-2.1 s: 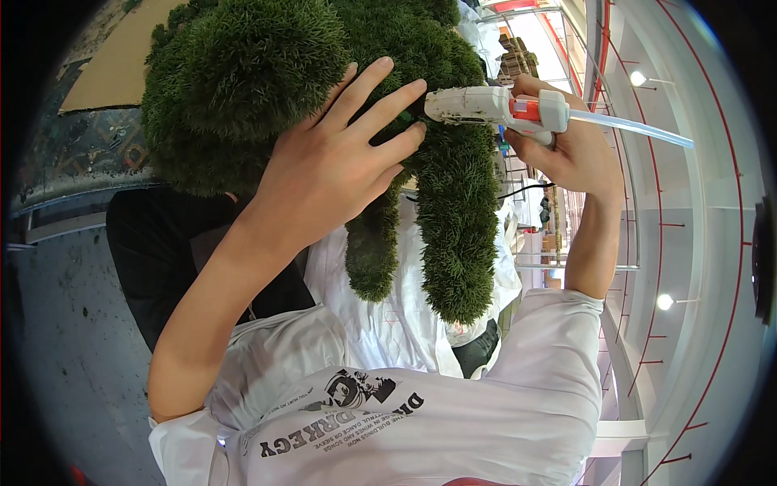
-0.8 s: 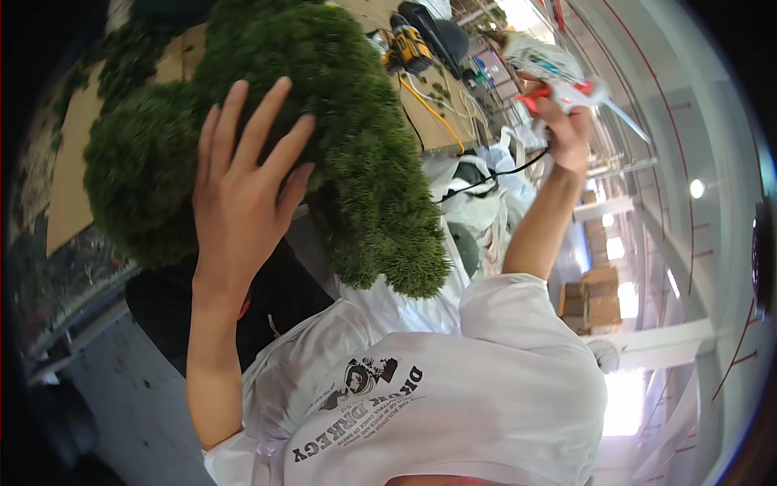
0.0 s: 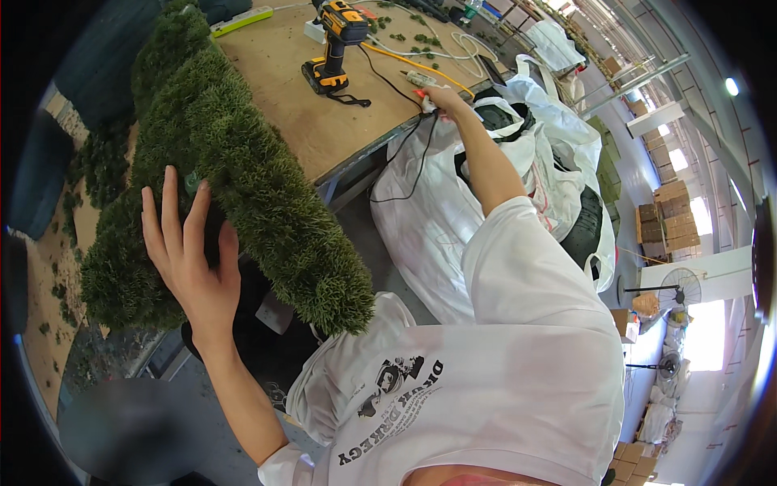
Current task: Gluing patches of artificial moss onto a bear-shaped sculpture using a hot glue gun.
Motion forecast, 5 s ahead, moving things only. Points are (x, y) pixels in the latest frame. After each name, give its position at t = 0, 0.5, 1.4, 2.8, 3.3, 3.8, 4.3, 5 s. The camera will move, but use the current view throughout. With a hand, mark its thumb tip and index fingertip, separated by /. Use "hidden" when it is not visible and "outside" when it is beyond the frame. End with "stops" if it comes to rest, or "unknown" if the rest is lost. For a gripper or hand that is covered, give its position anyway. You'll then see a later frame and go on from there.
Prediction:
moss-covered bear sculpture: (200, 164) (193, 177) (190, 174) (184, 162) (179, 167) (169, 170) (159, 179) (163, 185)
small artificial moss tuft: hidden (437, 79) (361, 81) (280, 135) (293, 122) (226, 120) (210, 160) (212, 165)
left hand: (216, 220)/(205, 182) (223, 216)/(207, 185) (220, 214)/(206, 181) (226, 215)/(208, 180) (227, 214)/(210, 183) (236, 212)/(216, 181) (237, 211)/(220, 183) (241, 210)/(224, 186)
right hand: (422, 85)/(419, 99) (431, 72)/(417, 57) (370, 64)/(342, 53) (299, 143)/(285, 118) (307, 132)/(290, 109) (233, 123)/(215, 102) (212, 147)/(211, 135) (209, 155)/(207, 146)

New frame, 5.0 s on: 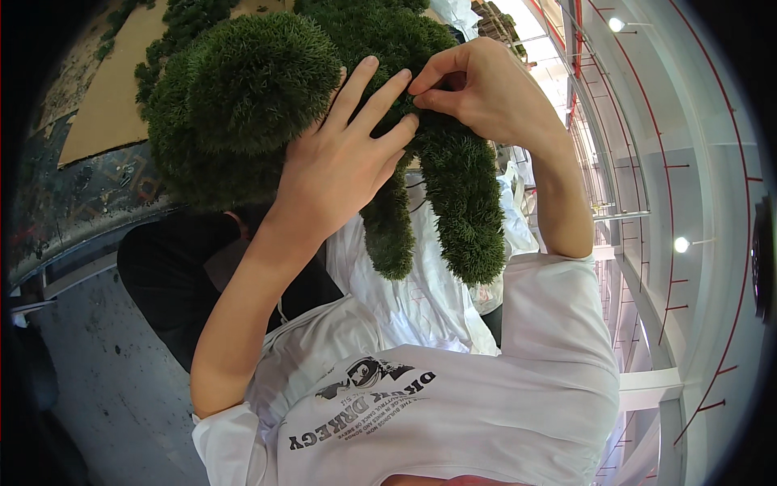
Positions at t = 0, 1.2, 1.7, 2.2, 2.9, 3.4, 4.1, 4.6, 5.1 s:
moss-covered bear sculpture: (346, 67) (347, 83) (349, 81) (353, 72) (358, 81) (371, 79) (374, 95) (374, 92) (372, 85)
small artificial moss tuft: (410, 101) (412, 87) (414, 84) (414, 81) hidden hidden hidden hidden hidden
left hand: (396, 149)/(408, 123) (394, 147)/(406, 122) (395, 147)/(408, 124) (391, 145)/(406, 120) (386, 143)/(392, 91) (390, 142)/(414, 90) (385, 140)/(409, 87) (387, 141)/(393, 89) (393, 141)/(390, 89)
right hand: (426, 96)/(418, 86) (420, 86)/(432, 84) (419, 87)/(434, 80) (421, 82)/(433, 75) (415, 85)/(430, 78) (422, 87)/(433, 75) (424, 84)/(429, 72) (429, 96)/(440, 83) (422, 86)/(434, 78)

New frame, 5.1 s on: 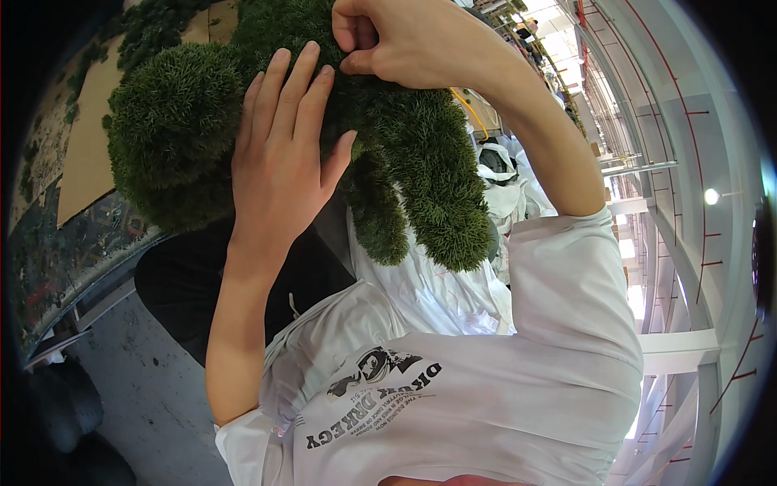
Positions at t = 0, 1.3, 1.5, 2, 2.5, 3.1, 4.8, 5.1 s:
moss-covered bear sculpture: (310, 73) (303, 87) (303, 87) (367, 90) (375, 98) (382, 111) (345, 103) (350, 96)
left hand: (349, 125)/(328, 71) (222, 262)/(221, 245) (163, 256)/(168, 236) (172, 224)/(161, 192) (135, 231)/(142, 168) (110, 269)/(124, 205) (418, 103)/(422, 96) (404, 134)/(431, 118)
right hand: (362, 58)/(375, 45) (477, 86)/(463, 32) (405, 149)/(427, 46) (463, 148)/(462, 95) (468, 170)/(459, 108) (482, 201)/(460, 132) (454, 157)/(457, 82) (453, 157)/(458, 81)

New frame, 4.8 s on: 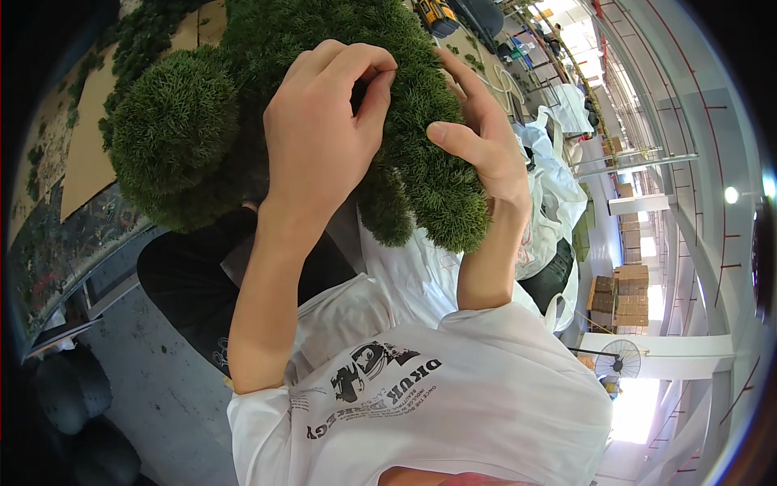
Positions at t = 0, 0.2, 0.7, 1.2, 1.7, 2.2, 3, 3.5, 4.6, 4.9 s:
moss-covered bear sculpture: (303, 85) (308, 77) (299, 68) (299, 66) (301, 67) (308, 66) (303, 64) (302, 63) (299, 59) (297, 56)
left hand: (381, 76)/(384, 68) (369, 110)/(393, 89) (366, 132)/(394, 97) (371, 142)/(400, 105) (372, 140)/(396, 103) (365, 137)/(398, 105) (375, 137)/(396, 113) (374, 140)/(398, 111) (356, 122)/(378, 87) (355, 101)/(384, 57)
right hand: (425, 131)/(433, 53) (424, 131)/(435, 53) (408, 65)/(426, 41) (413, 65)/(422, 42) (416, 82)/(429, 40) (422, 87)/(427, 40) (415, 86)/(426, 42) (417, 83)/(424, 44) (423, 66)/(410, 49) (408, 73)/(404, 48)

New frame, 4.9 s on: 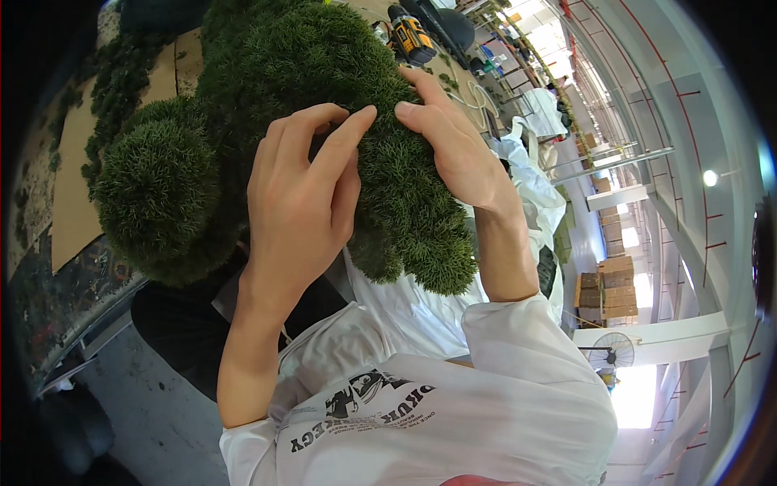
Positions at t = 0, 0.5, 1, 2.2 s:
right hand: (396, 122)/(388, 90) (397, 118)/(398, 78) (396, 110)/(397, 76) (397, 119)/(404, 71)

